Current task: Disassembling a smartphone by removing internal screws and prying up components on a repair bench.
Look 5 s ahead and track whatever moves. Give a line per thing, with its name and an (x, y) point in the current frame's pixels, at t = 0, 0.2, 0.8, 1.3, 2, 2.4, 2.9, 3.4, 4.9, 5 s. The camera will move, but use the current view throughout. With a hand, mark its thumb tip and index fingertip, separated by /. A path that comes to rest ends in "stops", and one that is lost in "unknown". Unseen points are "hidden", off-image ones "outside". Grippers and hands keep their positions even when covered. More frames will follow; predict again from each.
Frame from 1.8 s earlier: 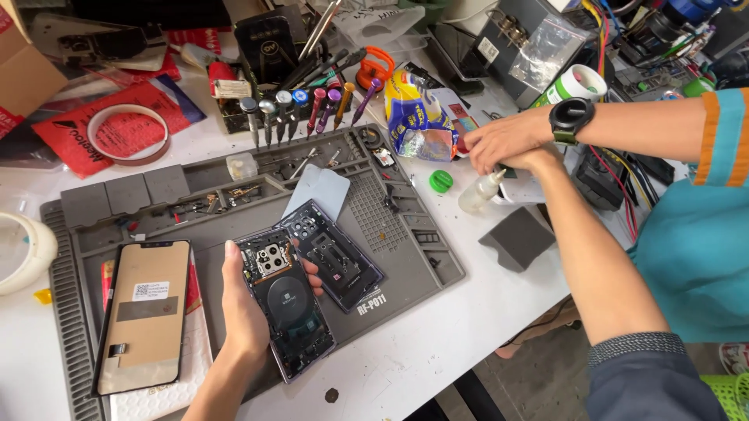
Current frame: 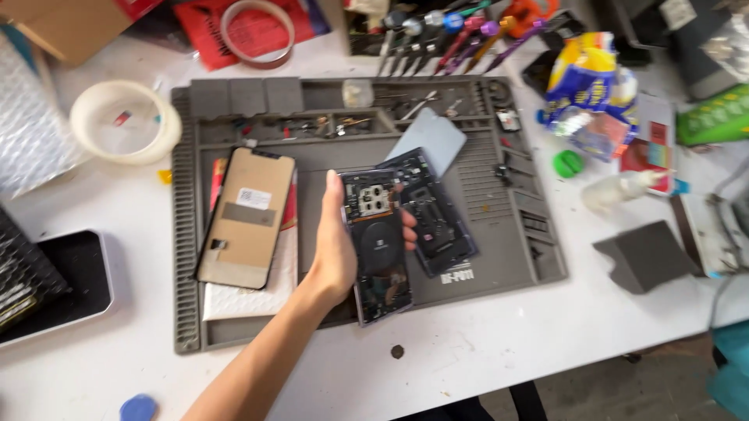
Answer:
opened smartphone with black charging coil: (378, 243) (379, 242) (389, 238) (392, 237) (378, 231) (383, 231) stops
silver screwdriver with black cap: hidden hidden (461, 134) (465, 149) (470, 271) (450, 218) (423, 184) (421, 179) (565, 246) (555, 254)
left hand: (330, 174)/(407, 186) (336, 171)/(413, 188) (346, 169)/(427, 193) (347, 168)/(427, 185) (327, 168)/(408, 177) (334, 167)/(413, 179) (340, 169)/(414, 199) (343, 169)/(419, 200) (379, 216)/(419, 201) (376, 217)/(419, 203)

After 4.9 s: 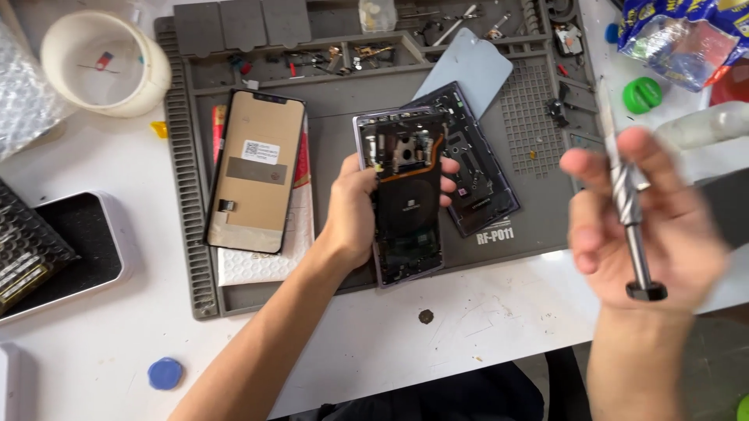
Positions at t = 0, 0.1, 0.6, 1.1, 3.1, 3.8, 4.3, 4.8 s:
silver screwdriver with black cap: (626, 205) (609, 214) (688, 18) outside hidden hidden hidden hidden
red precision screwdriver: outside outside outside outside hidden (647, 210) (534, 244) (523, 254)
left hand: (390, 173)/(439, 152) (387, 174)/(438, 155) (386, 175)/(437, 161) (393, 178)/(441, 167) (389, 176)/(440, 159) (393, 169)/(445, 147) (393, 167)/(440, 150) (391, 173)/(437, 150)
right hand: (631, 238)/(606, 154) (591, 220)/(567, 170) (650, 14)/outside outside outside (594, 208)/(708, 196) (494, 244)/(584, 211) (483, 256)/(558, 243)

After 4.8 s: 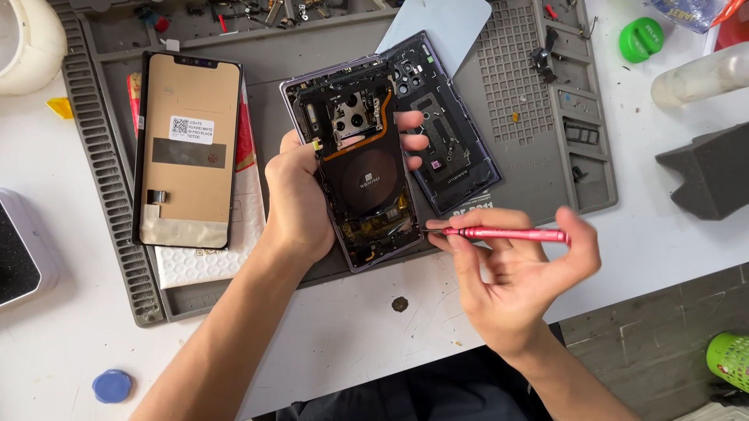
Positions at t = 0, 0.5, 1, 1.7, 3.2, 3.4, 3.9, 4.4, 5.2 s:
opened smartphone with black charging coil: (356, 165) (351, 166) (355, 167) (343, 160) (340, 159) (339, 159) (346, 156) (330, 154) (337, 150)
red precision screwdriver: (503, 233) (475, 248) (504, 204) (506, 206) (493, 225) (494, 217) (496, 245) (495, 238) (499, 191)
left hand: (346, 147)/(401, 117) (341, 152)/(396, 119) (343, 157)/(398, 115) (319, 138)/(382, 100) (327, 157)/(373, 113) (340, 153)/(376, 128) (339, 130)/(394, 110) (300, 153)/(383, 128) (324, 140)/(381, 123)
right hand: (458, 237)/(541, 224) (444, 240)/(510, 260) (459, 220)/(526, 184) (465, 220)/(546, 182) (454, 218)/(528, 220) (454, 221)/(531, 230) (452, 231)/(497, 213) (449, 230)/(454, 226) (469, 199)/(470, 199)

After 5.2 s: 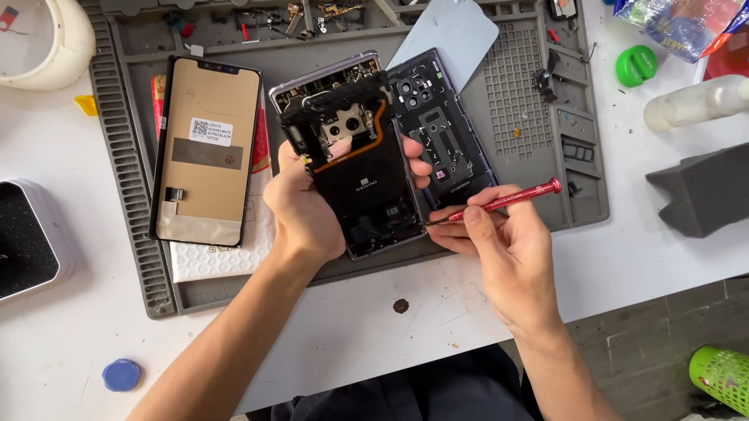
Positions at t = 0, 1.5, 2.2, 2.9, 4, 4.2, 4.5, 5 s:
red precision screwdriver: (501, 202) (498, 210) (497, 252) (465, 269) (482, 274) (441, 284) (433, 284) (430, 313)
left hand: (342, 149)/(394, 134) (327, 152)/(389, 140) (356, 140)/(395, 128) (356, 144)/(394, 132) (352, 151)/(380, 140) (352, 151)/(382, 138) (354, 147)/(381, 136) (357, 139)/(400, 152)
right hand: (473, 209)/(473, 209) (473, 219)/(475, 215) (458, 257)/(530, 220) (443, 262)/(513, 297) (440, 274)/(513, 283) (416, 286)/(487, 296) (410, 287)/(479, 300) (430, 314)/(403, 292)

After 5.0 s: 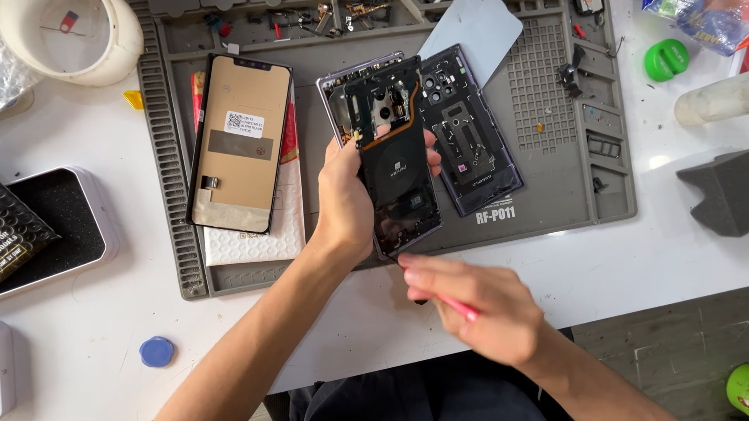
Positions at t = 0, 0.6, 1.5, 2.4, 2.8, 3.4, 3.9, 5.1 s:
opened smartphone with black charging coil: (383, 157) (378, 156) (381, 157) (382, 158) (384, 163) (389, 173) (388, 177) (386, 171)
red precision screwdriver: (451, 302) (432, 300) (578, 167) (620, 119) outside outside hidden hidden
left hand: (382, 131)/(423, 144) (370, 142)/(414, 136) (375, 148)/(427, 141) (373, 150)/(416, 135) (379, 151)/(421, 146) (391, 145)/(424, 142) (391, 149)/(423, 147) (383, 145)/(416, 137)
right hand: (450, 304)/(424, 280) (422, 306)/(446, 338) (552, 161)/(633, 114) (591, 138)/(617, 60) outside outside outside outside

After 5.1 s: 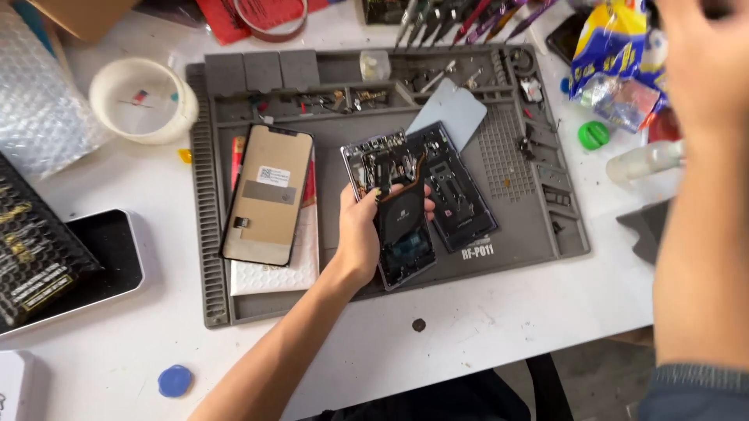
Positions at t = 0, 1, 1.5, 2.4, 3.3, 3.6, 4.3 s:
opened smartphone with black charging coil: (392, 210) (392, 206) (385, 191) (370, 184) stops
silver screwdriver with black cap: hidden (488, 259) (470, 259) (442, 233) (448, 234) (450, 238) (480, 229)
left hand: (390, 189)/(415, 184) (393, 186)/(418, 184) (376, 171)/(400, 169) (368, 167)/(393, 163) (363, 169)/(395, 169) stops
right hand: outside/(683, 21) (526, 261)/(540, 248) (486, 255)/(484, 261) (475, 233)/(452, 231) (439, 237)/(477, 243) (431, 258)/(484, 245) (486, 230)/(497, 223)

